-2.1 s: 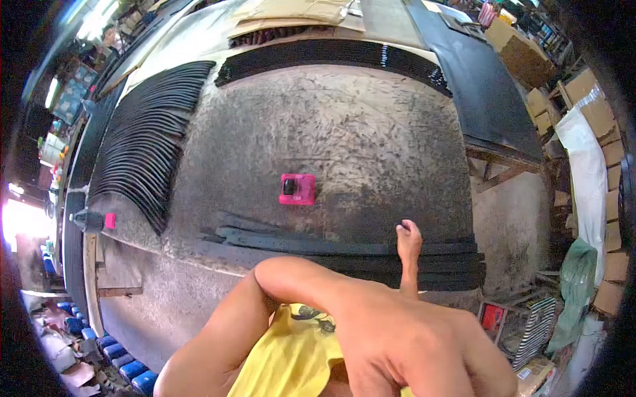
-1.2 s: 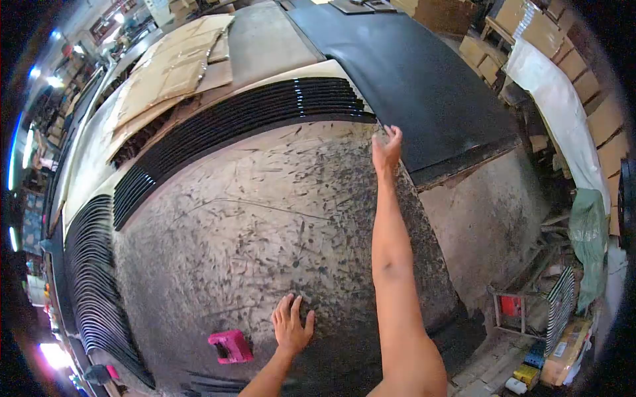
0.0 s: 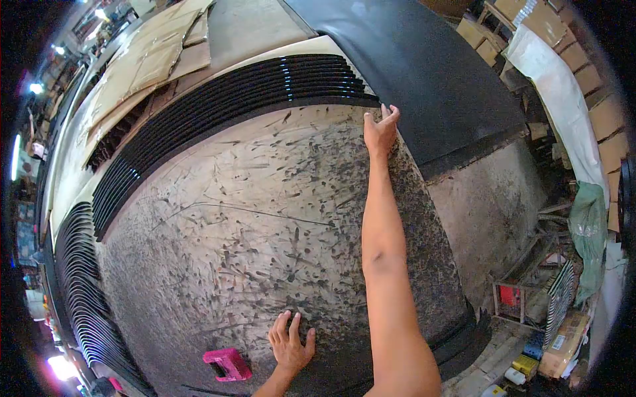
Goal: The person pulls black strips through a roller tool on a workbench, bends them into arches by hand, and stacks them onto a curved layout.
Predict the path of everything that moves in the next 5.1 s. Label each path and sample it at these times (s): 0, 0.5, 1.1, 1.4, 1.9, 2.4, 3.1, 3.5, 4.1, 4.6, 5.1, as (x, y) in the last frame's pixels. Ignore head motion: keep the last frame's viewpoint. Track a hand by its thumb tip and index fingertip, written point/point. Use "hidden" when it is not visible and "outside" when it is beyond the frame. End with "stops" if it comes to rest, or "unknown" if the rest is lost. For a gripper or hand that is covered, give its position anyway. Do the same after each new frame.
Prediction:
bundle of flat black strips: (452, 352) (452, 352) (452, 352) (452, 352) outside outside outside outside (330, 393) outside (341, 389)
left hand: (312, 331)/(297, 315) (312, 333)/(296, 318) outside outside outside outside outside outside outside outside/(310, 390) outside
right hand: (368, 113)/(391, 105) (345, 169)/(367, 150) (326, 362)/(341, 341) outside outside outside outside outside outside outside outside

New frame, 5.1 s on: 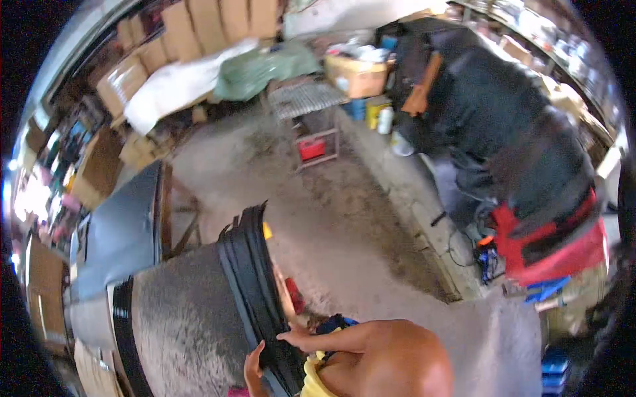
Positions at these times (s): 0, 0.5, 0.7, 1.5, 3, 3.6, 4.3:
bundle of flat black strips: (270, 332) (271, 338) (275, 339) (373, 271) (250, 283) hidden outside
left hand: (264, 342)/(264, 347) (268, 340)/(262, 342) (269, 340)/(259, 339) (368, 285)/(382, 271) (470, 358)/(448, 308) unknown
right hand: (276, 335)/(289, 323) (273, 334)/(274, 329) (279, 338)/(275, 334) (409, 282)/(394, 265) (379, 270)/(356, 277) (347, 213)/(327, 228) (328, 227)/(309, 244)

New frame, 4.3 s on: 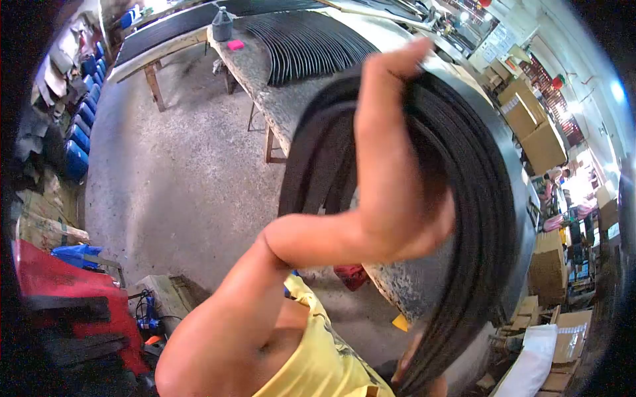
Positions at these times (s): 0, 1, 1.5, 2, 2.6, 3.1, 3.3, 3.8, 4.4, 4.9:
bundle of flat black strips: (452, 124) (365, 233) (353, 234) (351, 221) (344, 205) (336, 201) (335, 203) (353, 219) stops
single long black strip: hidden hidden hidden hidden hidden hidden hidden (342, 188) (356, 116) (387, 142)
left hand: (410, 38)/(476, 52) (370, 210)/(383, 213) (348, 201)/(336, 206) (328, 180)/(322, 179) (305, 144)/(295, 139) (292, 130)/(289, 137) (288, 130)/(284, 138) (298, 81)/(295, 90) (295, 40)/(296, 46) (389, 125)/(387, 130)
right hand: (397, 351)/(400, 330) (441, 320)/(428, 313) (441, 321)/(433, 320) (440, 312)/(438, 315) (442, 278)/(445, 280) (374, 236)/(391, 227) (352, 222)/(367, 208) (349, 218)/(363, 202) (426, 244)/(435, 240) (377, 155)/(390, 148)

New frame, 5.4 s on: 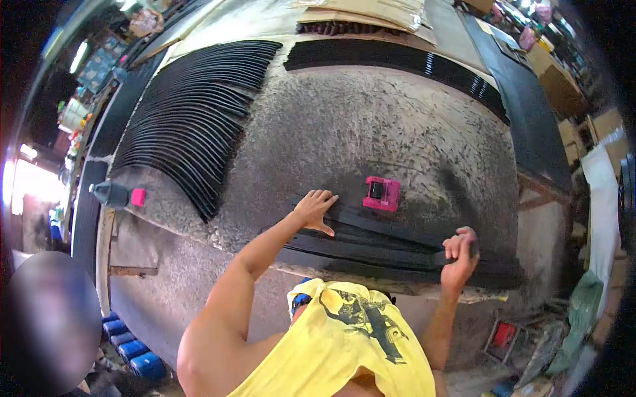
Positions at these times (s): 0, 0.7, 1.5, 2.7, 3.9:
bundle of flat black strips: (383, 246) (381, 255) (378, 258) (393, 252) (386, 251)
single long black strip: (465, 243) (438, 309) (439, 301) (464, 329) (431, 240)
left hand: (332, 237)/(335, 197) (319, 237)/(329, 217) (308, 230)/(320, 217) (313, 228)/(315, 206) (291, 226)/(283, 227)
right hand: (469, 236)/(460, 233) (480, 317)/(478, 305) (484, 306)/(485, 294) (508, 350)/(510, 338) (535, 273)/(543, 253)

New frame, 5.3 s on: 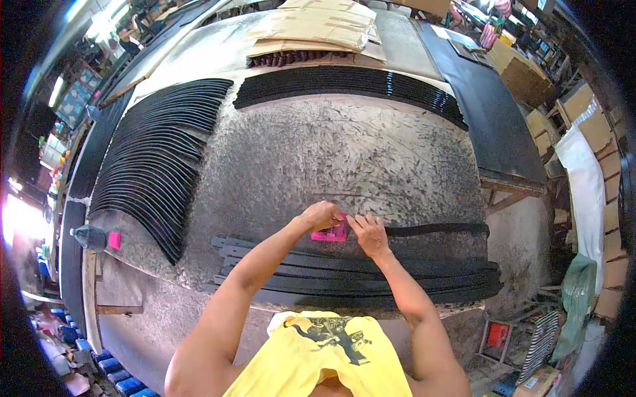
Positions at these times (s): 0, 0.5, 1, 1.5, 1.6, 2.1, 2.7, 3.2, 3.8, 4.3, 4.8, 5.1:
single long black strip: (412, 230) (393, 227) (367, 227) (289, 221) (277, 221) (210, 223) (270, 201) (497, 214) (483, 222) (420, 228) (364, 222) (306, 221)
left hand: (338, 224)/(341, 221) (282, 223)/(282, 221) (304, 227)/(310, 220) (196, 223)/(197, 219) (177, 223)/(176, 220) (109, 228)/(108, 224) (150, 230)/(146, 231) (360, 211)/(357, 204) (357, 217)/(356, 212) (296, 221)/(297, 218) (224, 226)/(224, 224) (184, 226)/(184, 225)
right hand: (359, 228)/(349, 216) (336, 230)/(327, 216) (338, 230)/(326, 217) (340, 230)/(328, 217) (340, 229)/(327, 217) (323, 229)/(309, 215) (496, 180)/(498, 174) unknown

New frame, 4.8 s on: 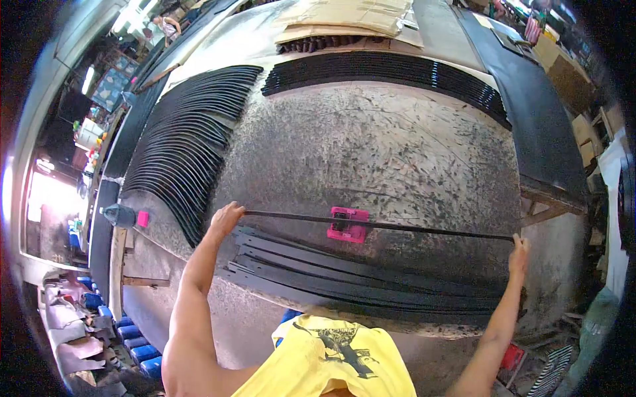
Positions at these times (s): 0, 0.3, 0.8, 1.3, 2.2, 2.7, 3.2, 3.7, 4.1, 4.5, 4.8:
single long black strip: (383, 225) (321, 218) (223, 207) (183, 207) (404, 140) (394, 139) (387, 125) (403, 85) (422, 88) (437, 92) (442, 92)
left hand: (239, 216)/(241, 213) (203, 212)/(204, 210) (142, 207)/(144, 206) (99, 207)/(99, 205) (277, 160)/(279, 168) (265, 167)/(270, 173) (358, 140)/(359, 128) (383, 100)/(380, 87) unknown
right hand: (516, 247)/(517, 238) (479, 240)/(475, 228) (364, 232)/(355, 219) (302, 231)/(293, 221) (468, 225)/(468, 220) (477, 209)/(482, 214) (415, 158)/(423, 145) (426, 108)/(435, 101) (451, 113)/(461, 109) (477, 123)/(486, 122) (494, 131)/(503, 130)

